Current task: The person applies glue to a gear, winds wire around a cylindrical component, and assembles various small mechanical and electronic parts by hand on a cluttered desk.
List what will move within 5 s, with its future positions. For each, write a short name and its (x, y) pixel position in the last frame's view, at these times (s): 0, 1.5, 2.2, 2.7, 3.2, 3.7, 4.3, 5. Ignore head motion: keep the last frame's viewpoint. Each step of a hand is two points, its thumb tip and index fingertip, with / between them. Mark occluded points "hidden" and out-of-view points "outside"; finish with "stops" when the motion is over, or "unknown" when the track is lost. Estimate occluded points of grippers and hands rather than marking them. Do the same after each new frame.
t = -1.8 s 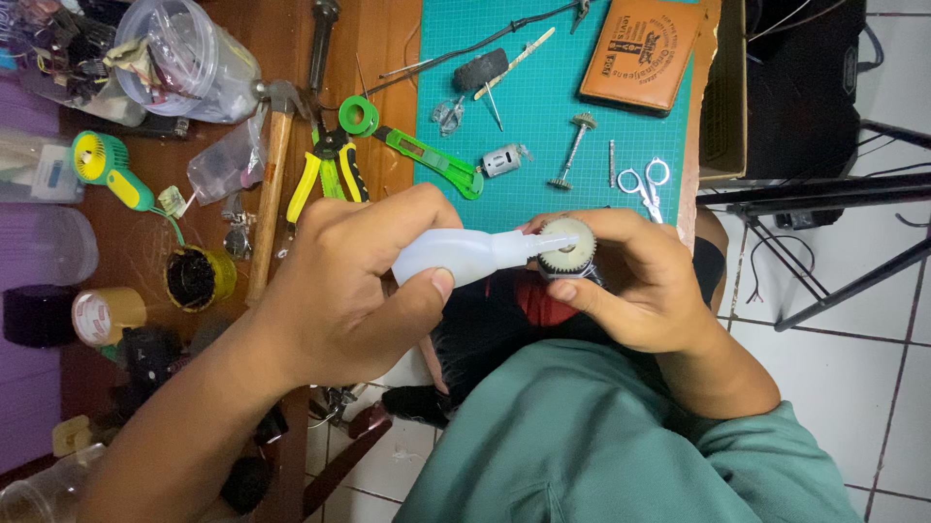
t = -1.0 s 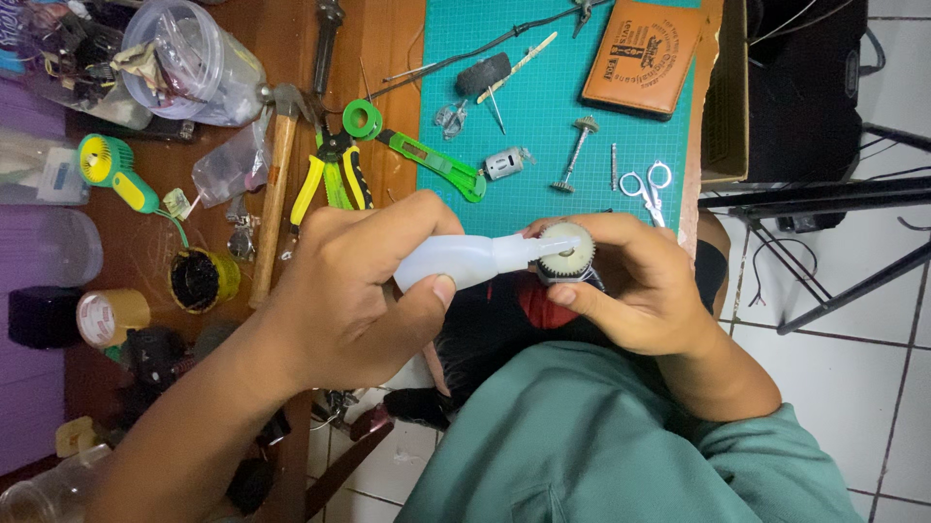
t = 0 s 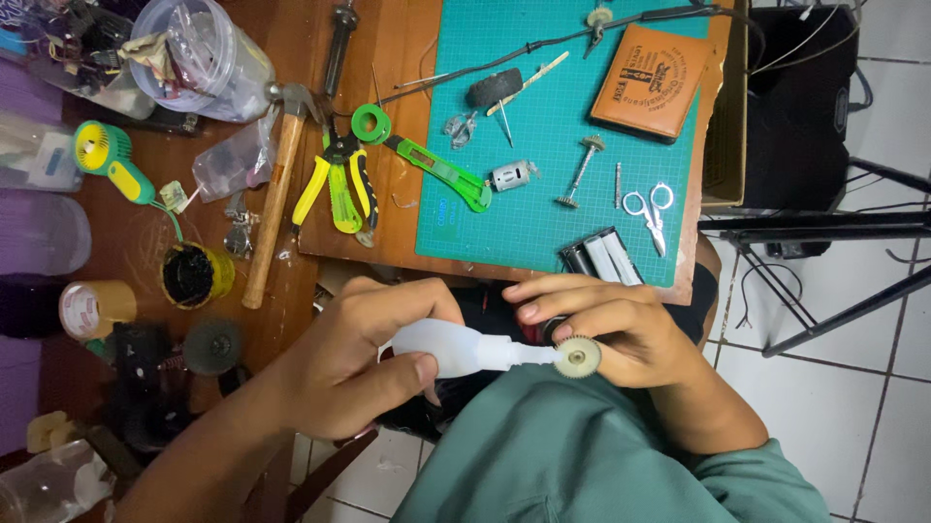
small white glue bottle: (457, 350) (435, 320) (428, 318) (311, 218) (235, 238) (251, 222) (267, 203) (257, 213)
black cylindrical motor with gear: (576, 353) (533, 317) (537, 317) (544, 291) (515, 274) (485, 253) (481, 253) (460, 288)
left hand: (443, 363)/(448, 356) (414, 341)/(419, 327) (406, 334)/(413, 321) (312, 246)/(316, 199) (252, 247)/(258, 238) (268, 231)/(258, 227) (280, 213)/(272, 213) (364, 292)/(358, 256)
right hand: (562, 354)/(562, 330) (531, 346)/(536, 285) (533, 349)/(538, 286) (543, 321)/(541, 269) (515, 302)/(505, 256) (480, 276)/(478, 234) (485, 275)/(474, 237) (469, 311)/(449, 279)

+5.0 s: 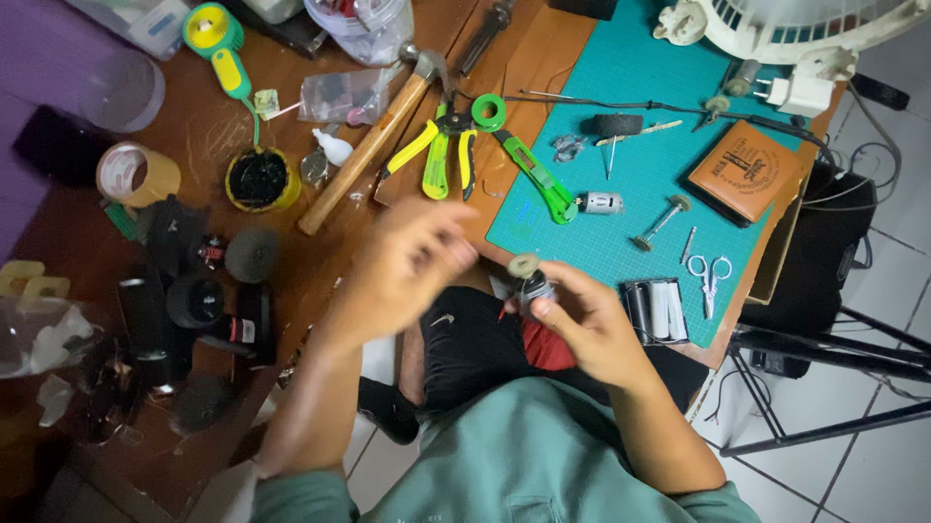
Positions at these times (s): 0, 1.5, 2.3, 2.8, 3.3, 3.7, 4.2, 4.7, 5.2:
black cylindrical motor with gear: (531, 285) (532, 278) (540, 243) (540, 240) (543, 237) stops
left hand: (464, 251)/(468, 218) (523, 294)/(535, 235) (507, 228)/(511, 219) (530, 253)/(533, 223) (539, 248)/(536, 223) (538, 243)/(534, 220) stops
right hand: (535, 306)/(520, 274) (526, 302)/(528, 267) (533, 252)/(548, 229) (536, 253)/(548, 224) (577, 266)/(588, 221) (576, 258)/(586, 220) (567, 254)/(573, 221) (556, 253)/(562, 220) (546, 251)/(566, 217)

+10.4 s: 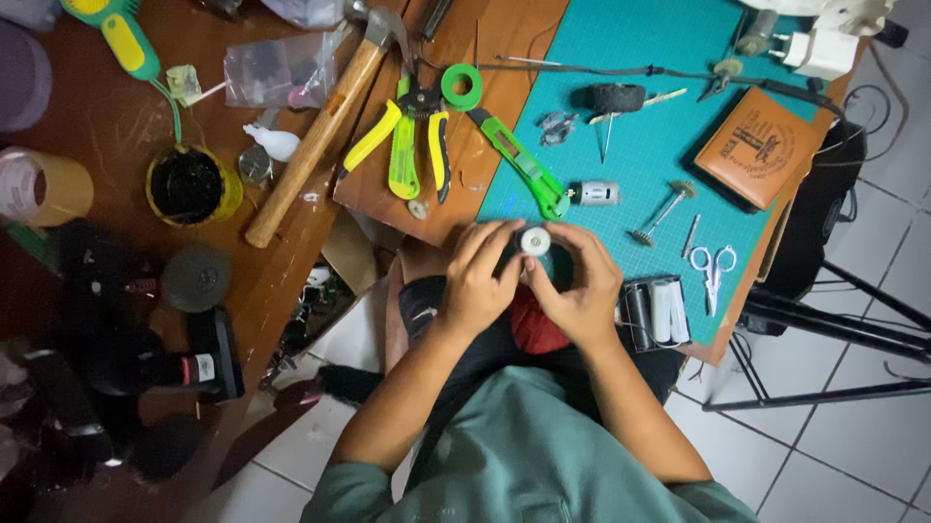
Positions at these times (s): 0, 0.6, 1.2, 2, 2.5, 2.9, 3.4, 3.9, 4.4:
black cylindrical motor with gear: (532, 244) (534, 242) (530, 244) (555, 309) (549, 328) (549, 349) (542, 344) (543, 355) (532, 342)
left hand: (519, 253)/(517, 221) (522, 249)/(519, 219) (521, 252)/(517, 219) (531, 303)/(534, 268) (519, 316)/(523, 285) (519, 332)/(524, 305) (523, 326)/(517, 302) (517, 338)/(520, 312) (512, 328)/(508, 302)
right hand: (532, 258)/(552, 228) (532, 258)/(553, 226) (534, 260)/(555, 227) (570, 284)/(565, 233) (566, 269)/(568, 228) (567, 264)/(569, 226) stops

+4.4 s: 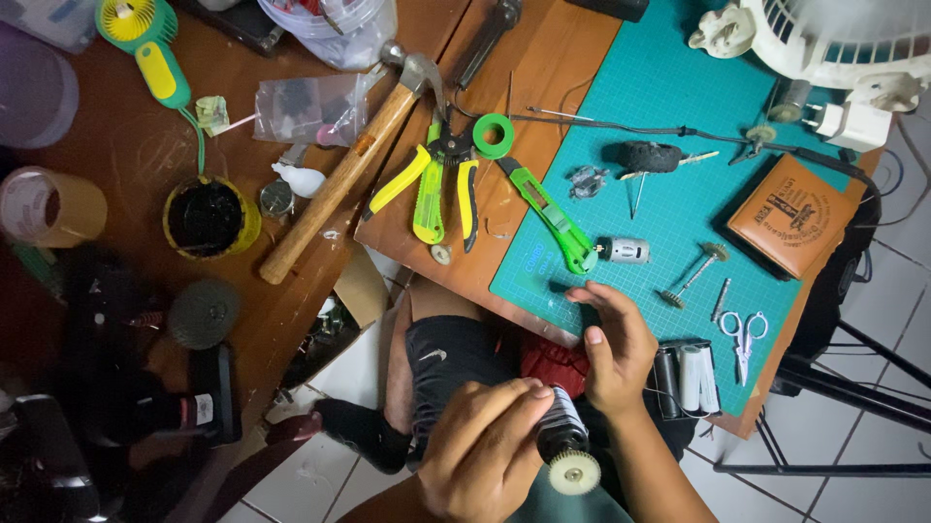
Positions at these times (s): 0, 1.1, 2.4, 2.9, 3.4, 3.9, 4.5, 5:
black cylindrical motor with gear: (561, 433) (526, 291) (540, 337) (559, 364) (558, 375) (554, 364) stops
left hand: (537, 411)/(536, 384) (523, 306)/(512, 276) (536, 356)/(543, 331) (557, 396)/(560, 362) (562, 410)/(545, 374) (552, 395)/(548, 373) (555, 388)/(548, 355) (556, 383)/(557, 343)
right hand: (590, 323)/(591, 285) (591, 318)/(590, 286) (582, 336)/(578, 300) (590, 349)/(569, 330) (601, 355)/(568, 333) (593, 349)/(563, 331) (570, 369)/(561, 356) (565, 369)/(551, 348)

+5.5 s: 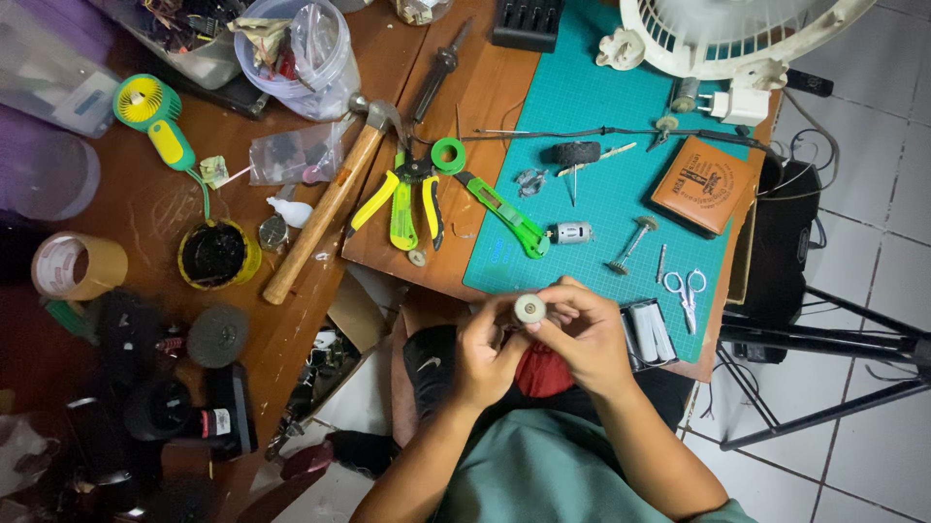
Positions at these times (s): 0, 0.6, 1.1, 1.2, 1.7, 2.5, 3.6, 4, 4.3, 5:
black cylindrical motor with gear: (525, 312) (505, 277) (500, 275) (497, 275) (495, 281) (491, 266) (502, 262) (512, 268) (501, 273) (504, 265)
left hand: (536, 327)/(529, 300) (512, 283)/(499, 263) (506, 281)/(491, 260) (506, 281)/(491, 260) (502, 282)/(489, 261) (501, 280)/(497, 272) (512, 273)/(500, 254) (519, 284)/(503, 261) (515, 285)/(498, 264) (514, 275)/(496, 254)
right hand: (527, 326)/(531, 306) (526, 311)/(539, 262) (526, 310)/(538, 267) (528, 310)/(537, 267) (530, 309)/(537, 270) (533, 314)/(535, 289) (608, 395)/(613, 398) (637, 377)/(644, 371) (634, 378)/(640, 374) (631, 385)/(635, 376)

